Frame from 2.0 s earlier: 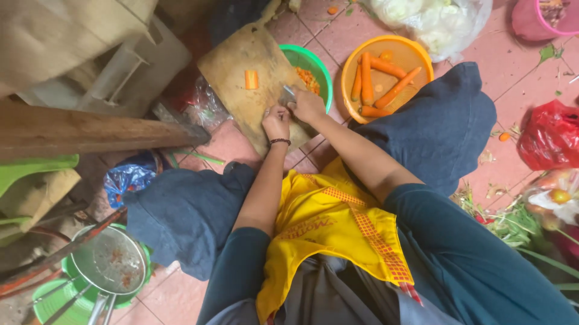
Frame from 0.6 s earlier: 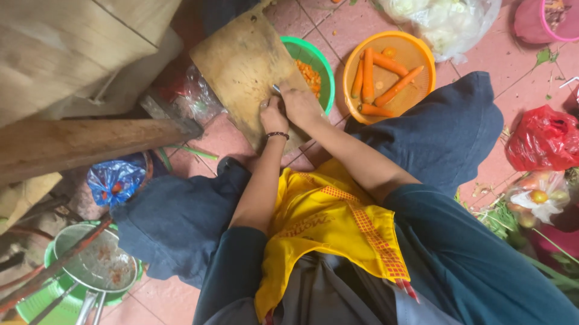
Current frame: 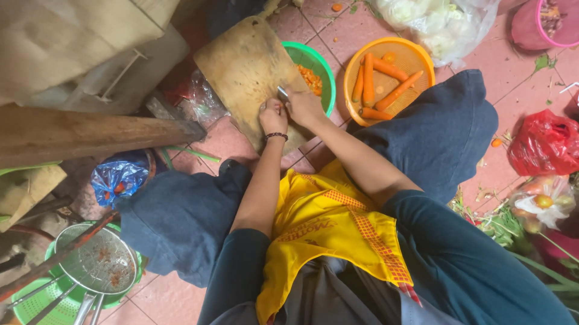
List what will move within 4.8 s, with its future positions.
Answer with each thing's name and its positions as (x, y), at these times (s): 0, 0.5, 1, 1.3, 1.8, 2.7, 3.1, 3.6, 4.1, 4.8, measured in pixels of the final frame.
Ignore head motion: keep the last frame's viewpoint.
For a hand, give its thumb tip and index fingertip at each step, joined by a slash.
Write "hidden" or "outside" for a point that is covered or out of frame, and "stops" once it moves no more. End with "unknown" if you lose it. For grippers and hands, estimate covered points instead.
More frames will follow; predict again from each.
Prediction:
metal crinkle cutter: (282, 94) (288, 85) (299, 88) (299, 88) (299, 88) (322, 89) (300, 94) (290, 95) (289, 103) (288, 102)
short carrot chunk: hidden (285, 109) (294, 106) (294, 106) (294, 106) (295, 119) (296, 110) (294, 109) (291, 113) (287, 118)
left hand: (281, 106)/(280, 104) (282, 106)/(278, 101) (271, 107)/(227, 90) (277, 107)/(234, 87) (278, 108)/(234, 92) (287, 118)/(299, 109) (298, 120)/(291, 106) (293, 119)/(290, 103) (291, 114)/(289, 105) (282, 122)/(284, 114)
right hand: (288, 105)/(288, 92) (288, 97)/(296, 85) (339, 43)/(340, 35) (338, 45)/(337, 43) (315, 42)/(318, 41) (322, 101)/(331, 88) (304, 109)/(308, 100) (300, 108)/(300, 101) (296, 113)/(297, 106) (295, 113)/(297, 107)

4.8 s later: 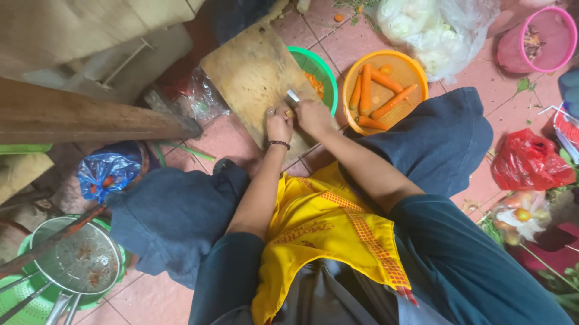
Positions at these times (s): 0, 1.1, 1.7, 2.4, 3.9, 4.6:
metal crinkle cutter: (292, 97) (493, 93) (521, 101) (491, 85) (299, 105) (309, 89)
peeled carrot: (372, 124) (372, 124) (372, 124) (381, 124) (297, 122) (299, 116)
left hand: (285, 118)/(287, 109) (304, 100)/(297, 77) (378, 128)/(380, 120) (381, 116)/(381, 112) (300, 125)/(302, 110) (296, 126)/(293, 112)
right hand: (300, 109)/(302, 103) (494, 93)/(513, 83) (533, 99)/(551, 95) (504, 81)/(518, 76) (313, 117)/(310, 103) (317, 103)/(319, 93)

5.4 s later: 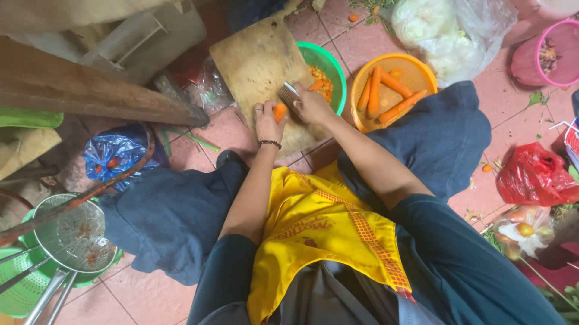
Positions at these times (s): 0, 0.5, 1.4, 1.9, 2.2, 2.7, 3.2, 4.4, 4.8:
metal crinkle cutter: (289, 92) (292, 94) (283, 105) (287, 89) (293, 80) (297, 76) (300, 99) (290, 102) (302, 89)
peeled carrot: (280, 112) (286, 114) (285, 112) (284, 111) (284, 112) (290, 115) (291, 110) hidden (293, 112)
left hand: (285, 119)/(274, 104) (283, 114)/(280, 112) (286, 114)/(283, 114) (283, 112)/(281, 107) (277, 118)/(281, 108) (291, 119)/(284, 109) (293, 114)/(288, 105) (291, 112)/(287, 109) (285, 115)/(289, 102)
right hand: (295, 103)/(297, 90) (301, 108)/(303, 94) (290, 117)/(290, 103) (294, 101)/(293, 81) (297, 94)/(298, 75) (301, 92)/(306, 80) (301, 108)/(308, 100) (295, 110)/(299, 104) (303, 97)/(312, 89)

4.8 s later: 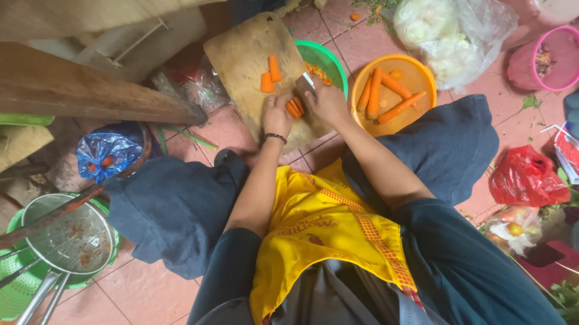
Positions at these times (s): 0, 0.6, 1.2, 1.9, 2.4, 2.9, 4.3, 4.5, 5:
metal crinkle cutter: (306, 85) (303, 93) (302, 92) (299, 102) (295, 100) (294, 100) (312, 83) (309, 84) (298, 86)
peeled carrot: (295, 108) (295, 106) (295, 111) (301, 98) (305, 96) (310, 95) hidden hidden hidden
thick carrot chunk: (267, 83) (267, 83) (267, 83) (267, 83) (267, 83) (267, 83) (301, 106) (298, 107) (296, 96)
left hand: (286, 110)/(291, 98) (296, 112)/(294, 99) (294, 115)/(294, 104) (300, 114)/(301, 105) (295, 114)/(296, 106) (295, 109)/(296, 105) (299, 115)/(301, 102) (299, 110)/(288, 99) (296, 102)/(295, 96)
right hand: (306, 93)/(315, 84) (307, 103)/(311, 93) (306, 102)/(311, 92) (310, 112)/(312, 103) (306, 108)/(306, 95) (304, 107)/(305, 100) (317, 95)/(322, 82) (312, 97)/(318, 84) (305, 98)/(308, 87)

